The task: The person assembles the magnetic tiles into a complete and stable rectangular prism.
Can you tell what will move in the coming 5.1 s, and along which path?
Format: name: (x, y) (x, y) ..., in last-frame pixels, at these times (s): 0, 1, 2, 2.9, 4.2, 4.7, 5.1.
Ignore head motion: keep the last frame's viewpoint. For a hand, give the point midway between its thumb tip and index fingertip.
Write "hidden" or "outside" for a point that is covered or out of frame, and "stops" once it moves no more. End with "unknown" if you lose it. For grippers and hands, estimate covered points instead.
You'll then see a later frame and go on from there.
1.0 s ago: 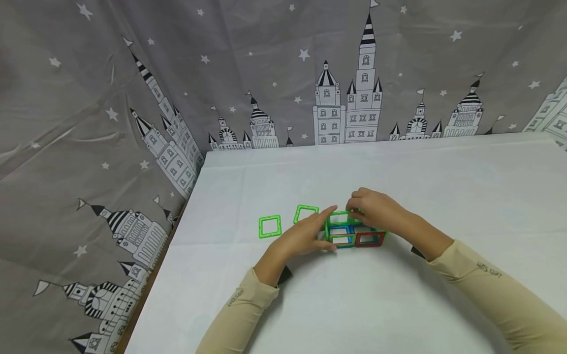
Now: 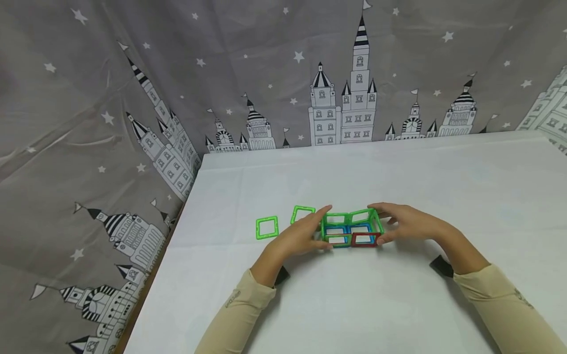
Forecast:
left hand: (321, 226) (322, 229) (323, 228) (322, 227) (320, 240) stops
right hand: (361, 225) (366, 226) (358, 224) (360, 223) (367, 239) (357, 228) (357, 227)

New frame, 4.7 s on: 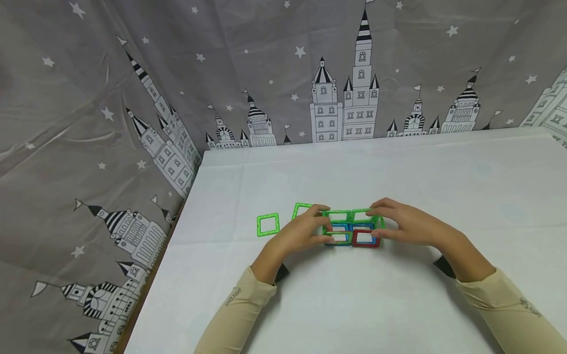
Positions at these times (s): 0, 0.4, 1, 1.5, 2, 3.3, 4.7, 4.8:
green square magnetic tile: (268, 224) (268, 224) (268, 224) (268, 224) (269, 224) (308, 214) (337, 217) (337, 218)
left hand: (321, 239) (322, 239) (301, 219) (252, 220) (252, 225) (289, 210) (317, 210) (317, 211)

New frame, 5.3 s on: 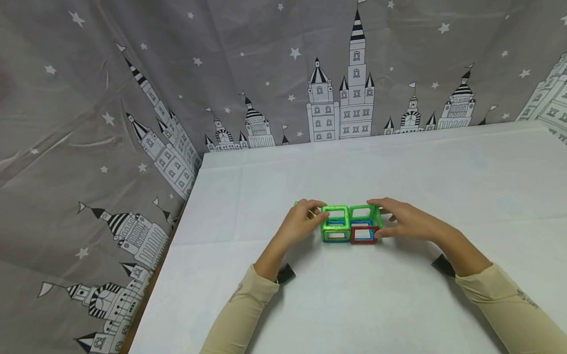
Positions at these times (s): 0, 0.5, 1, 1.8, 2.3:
left hand: (317, 210) (302, 204) (297, 204) (293, 220) unknown

